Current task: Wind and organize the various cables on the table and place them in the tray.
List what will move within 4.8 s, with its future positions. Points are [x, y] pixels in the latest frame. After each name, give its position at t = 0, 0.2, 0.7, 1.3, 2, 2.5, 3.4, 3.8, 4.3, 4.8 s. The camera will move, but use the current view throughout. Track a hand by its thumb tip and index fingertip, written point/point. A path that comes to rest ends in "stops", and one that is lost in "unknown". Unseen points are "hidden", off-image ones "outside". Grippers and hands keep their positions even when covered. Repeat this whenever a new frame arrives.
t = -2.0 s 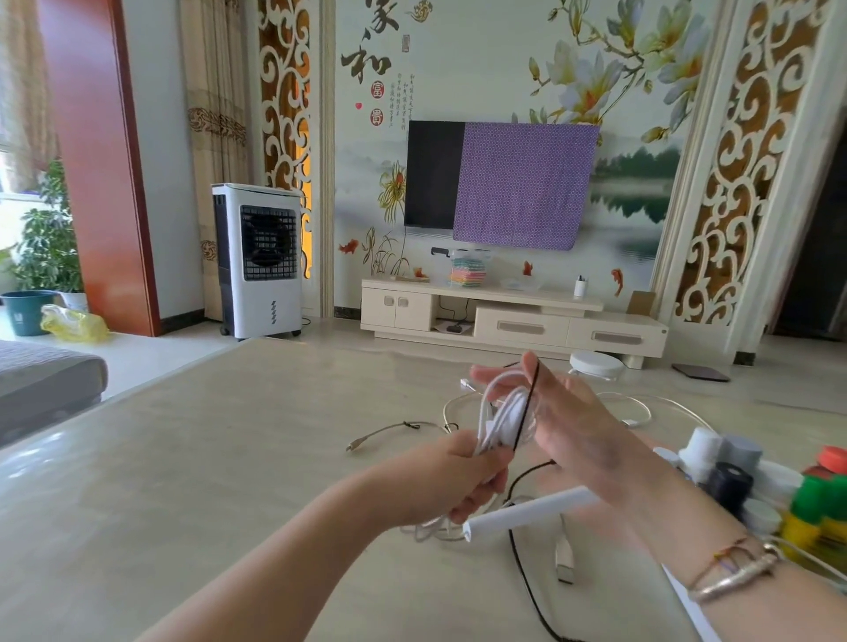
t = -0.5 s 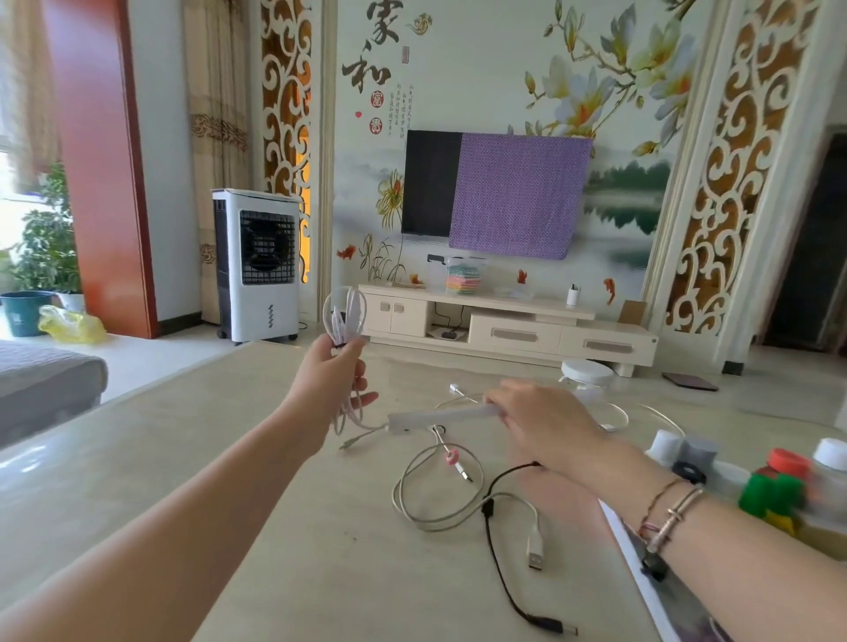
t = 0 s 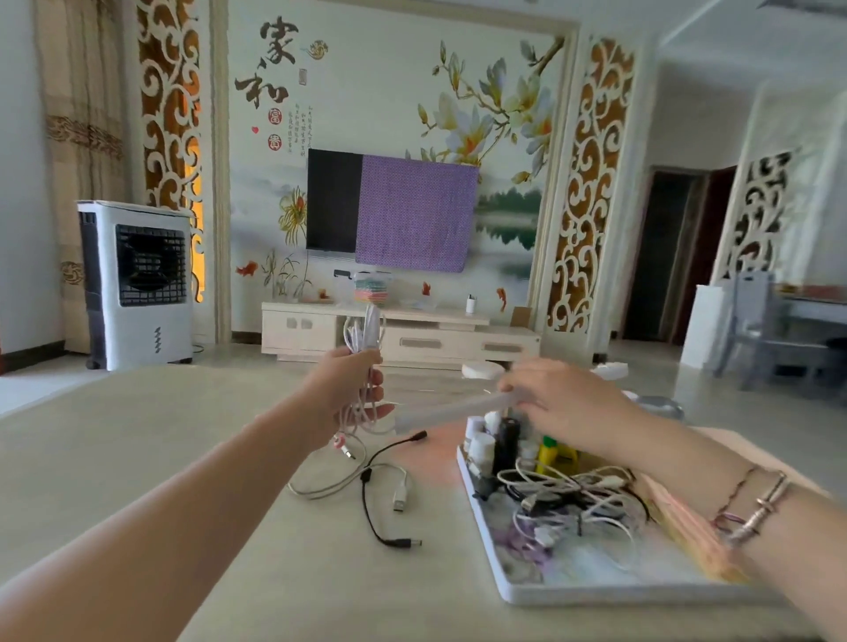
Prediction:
white coiled cable: [363, 360] [482, 410] [537, 485] [549, 456] [523, 470] [532, 475] [544, 478] [550, 513] [461, 453] [461, 453]
white tube light: [510, 398] [606, 456] [652, 553] [599, 397] [668, 538] [657, 578] [637, 582] [627, 588] [627, 588] hidden
left hand: [384, 357]/[386, 364] [481, 402]/[481, 410] [505, 485]/[512, 492] [532, 466]/[533, 465] [506, 485]/[487, 473] [506, 511]/[482, 457] [526, 497]/[484, 465] [497, 474]/[489, 443] [348, 457]/[362, 442] [351, 456]/[347, 452]
right hand: [514, 398]/[495, 396] [614, 465]/[588, 457] [657, 562]/[633, 558] [639, 430]/[613, 416] [675, 548]/[659, 547] [661, 582]/[633, 559] [672, 579]/[615, 523] [653, 513]/[615, 505] [445, 445]/[435, 448] [385, 455]/[370, 456]

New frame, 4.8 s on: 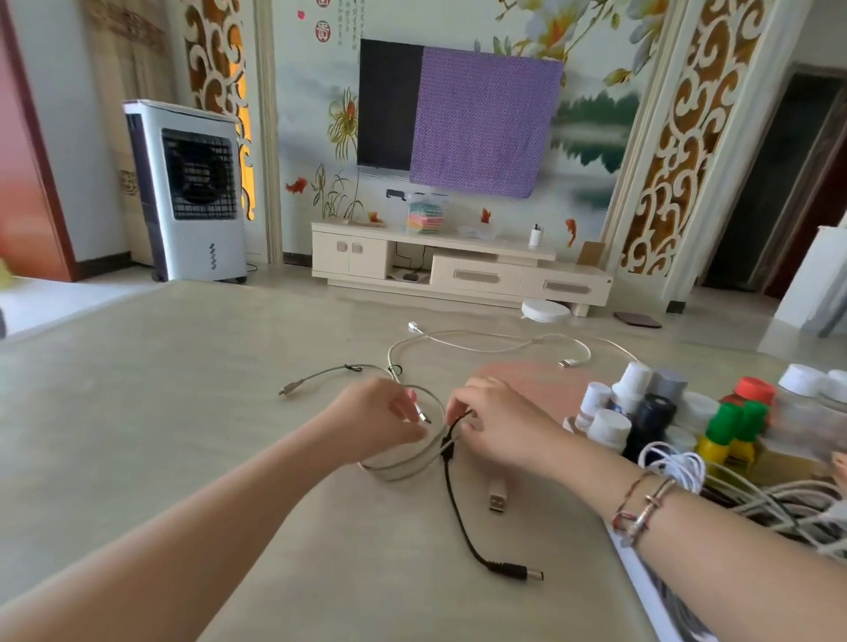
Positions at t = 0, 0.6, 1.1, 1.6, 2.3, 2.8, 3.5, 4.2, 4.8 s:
gray USB cable: [404, 437] [391, 436] [391, 430] [357, 412] [345, 421] [344, 383] [301, 363] [268, 379] [318, 410]
left hand: [426, 423]/[421, 416] [346, 393]/[381, 402] [427, 437]/[410, 388] [358, 332]/[354, 378] [354, 366]/[339, 370] [383, 352]/[333, 323] [324, 326]/[318, 346] [285, 318]/[289, 347] [365, 428]/[351, 428]
right hand: [468, 422]/[448, 421] [489, 449]/[483, 444] [401, 367]/[409, 365] [444, 439]/[419, 436] [434, 404]/[435, 409] [390, 337]/[393, 339] [367, 412]/[335, 380] [357, 357]/[329, 371] [374, 399]/[367, 385]

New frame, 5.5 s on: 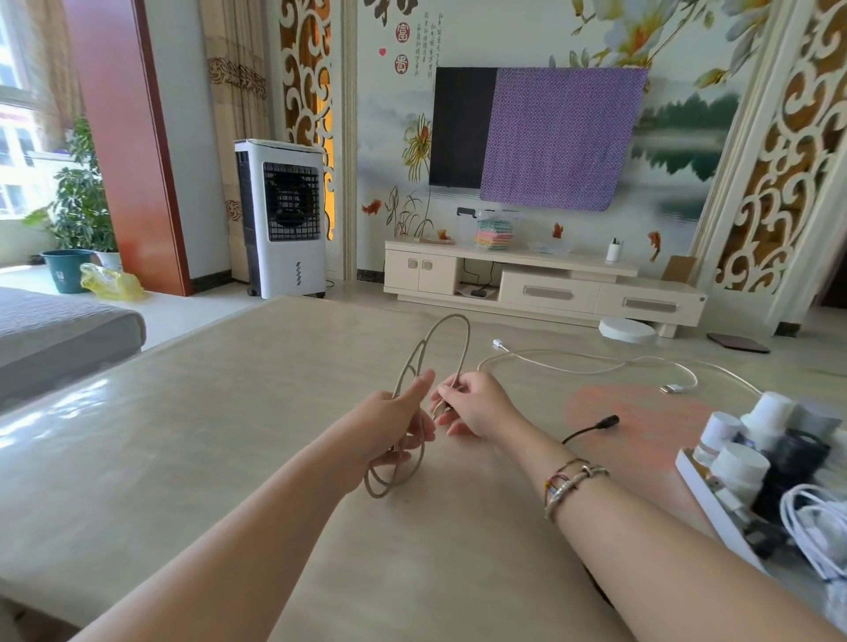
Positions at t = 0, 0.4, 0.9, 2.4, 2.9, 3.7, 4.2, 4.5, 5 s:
gray USB cable: [410, 404] [395, 395] [412, 397] [452, 418] [428, 411] [462, 404] [485, 449] [528, 415] [559, 434]
left hand: [434, 367]/[437, 428] [415, 360]/[421, 383] [456, 381]/[453, 387] [478, 399]/[483, 410] [450, 386]/[446, 397] [502, 386]/[489, 407] [524, 450]/[483, 493] [521, 423]/[503, 428] [541, 411]/[528, 417]
right hand: [443, 385]/[436, 399] [453, 418]/[443, 440] [443, 458]/[444, 438] [483, 389]/[487, 389] [473, 409]/[477, 410] [496, 334]/[468, 335] [485, 427]/[477, 423] [536, 390]/[526, 396] [541, 440]/[555, 444]

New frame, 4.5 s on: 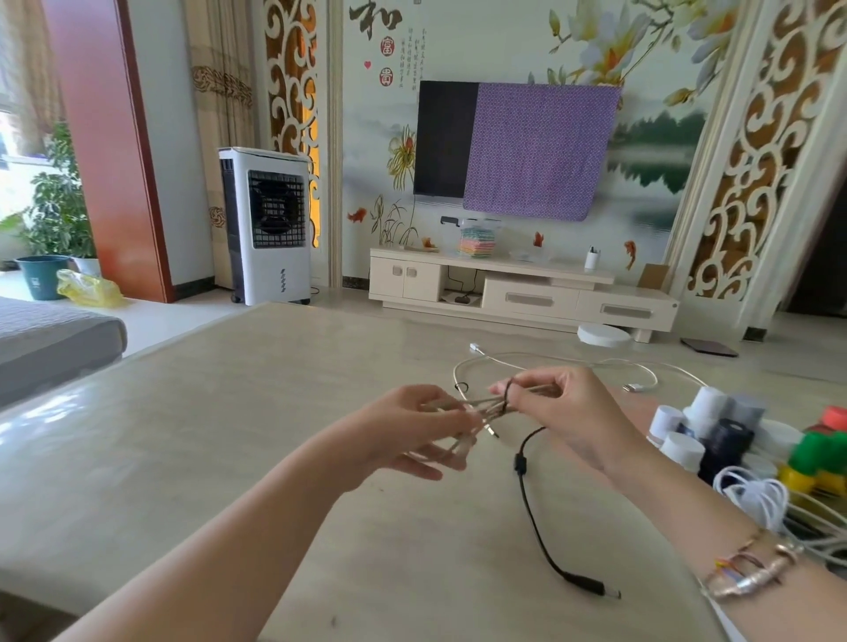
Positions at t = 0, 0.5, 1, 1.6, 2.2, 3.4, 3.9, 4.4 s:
gray USB cable: [490, 408] [517, 424] [701, 458] outside outside hidden hidden hidden
braided cream cable with pink and red ends: [523, 353] [523, 353] [523, 353] [523, 353] [523, 353] [444, 401] [425, 411] [415, 450]
left hand: [484, 415]/[469, 421] [501, 404]/[491, 410] [639, 399]/[622, 419] outside [838, 502]/[801, 441] [442, 419]/[458, 390] [373, 372]/[394, 380] [346, 387]/[366, 392]
right hand: [499, 386]/[490, 392] [502, 431]/[516, 434] [722, 452]/[718, 439] outside outside [435, 406]/[447, 417] [457, 422]/[442, 409] [459, 424]/[457, 424]

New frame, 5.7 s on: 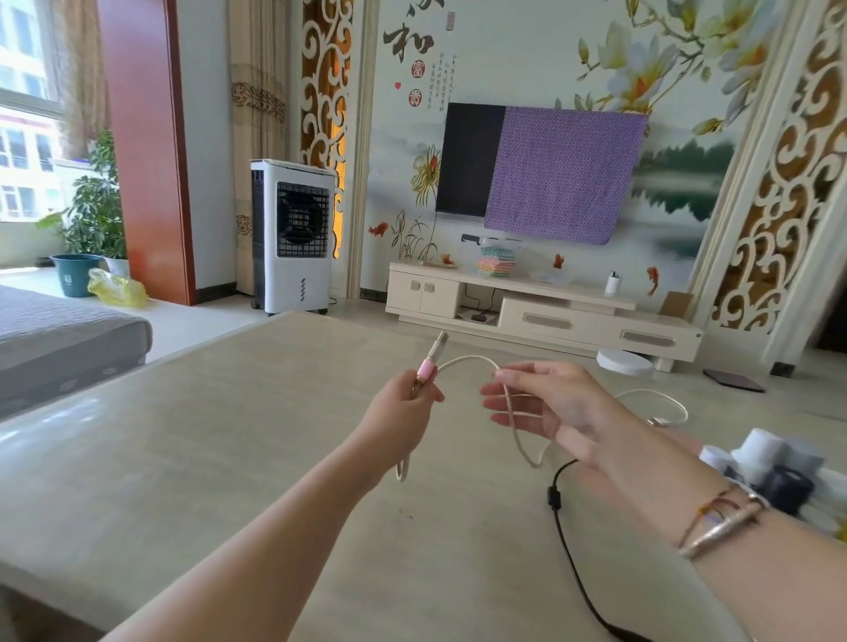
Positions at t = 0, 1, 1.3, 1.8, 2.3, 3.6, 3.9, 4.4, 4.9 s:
braided cream cable with pink and red ends: [470, 360] [421, 383] [375, 379] [406, 416] [435, 413] [457, 414] [453, 411] [424, 380] [440, 389]
left hand: [429, 382]/[440, 398] [434, 349]/[442, 381] [377, 331]/[385, 361] [416, 364]/[413, 396] [474, 438]/[460, 422] [498, 398]/[496, 419] [487, 400]/[477, 409] [440, 352]/[452, 377] [463, 362]/[502, 372]
right hand: [494, 380]/[491, 380] [495, 457]/[475, 440] [526, 457]/[518, 461] [446, 425]/[439, 429] [454, 396]/[455, 406] [474, 331]/[463, 347] [475, 348]/[472, 348] [473, 457]/[464, 449] [479, 453]/[485, 449]

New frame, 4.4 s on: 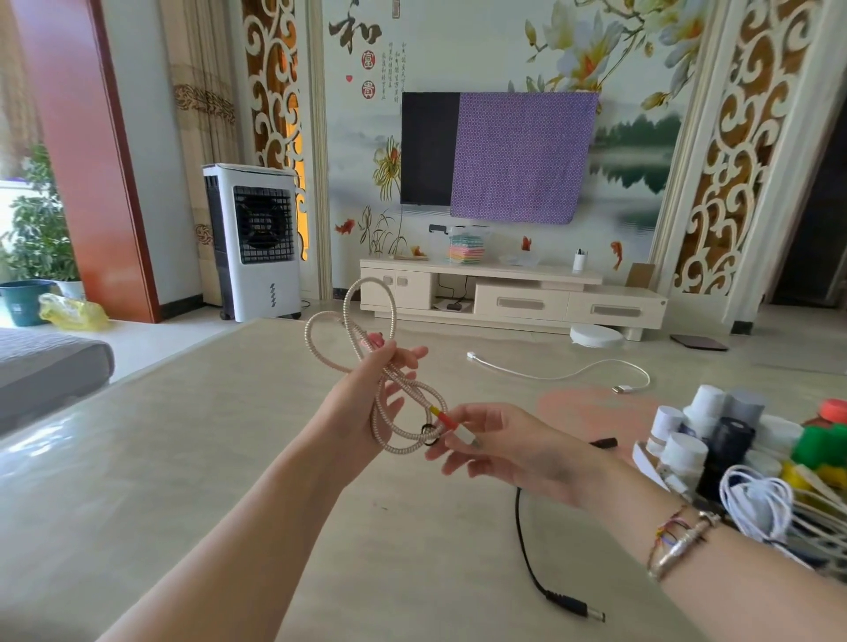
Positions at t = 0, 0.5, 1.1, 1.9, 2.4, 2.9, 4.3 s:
braided cream cable with pink and red ends: [384, 373] [400, 380] [423, 397] [405, 389] [428, 399] [455, 428] [642, 465]
left hand: [398, 343]/[410, 367] [420, 351]/[459, 357] [450, 373]/[467, 381] [417, 374]/[423, 405] [466, 387]/[458, 427] [499, 418]/[472, 456] [677, 478]/[608, 472]
right hand: [438, 443]/[430, 436] [443, 439]/[448, 434] [441, 390]/[441, 384] [473, 363]/[439, 353] [500, 309]/[439, 339] [520, 320]/[460, 353] [667, 458]/[665, 466]

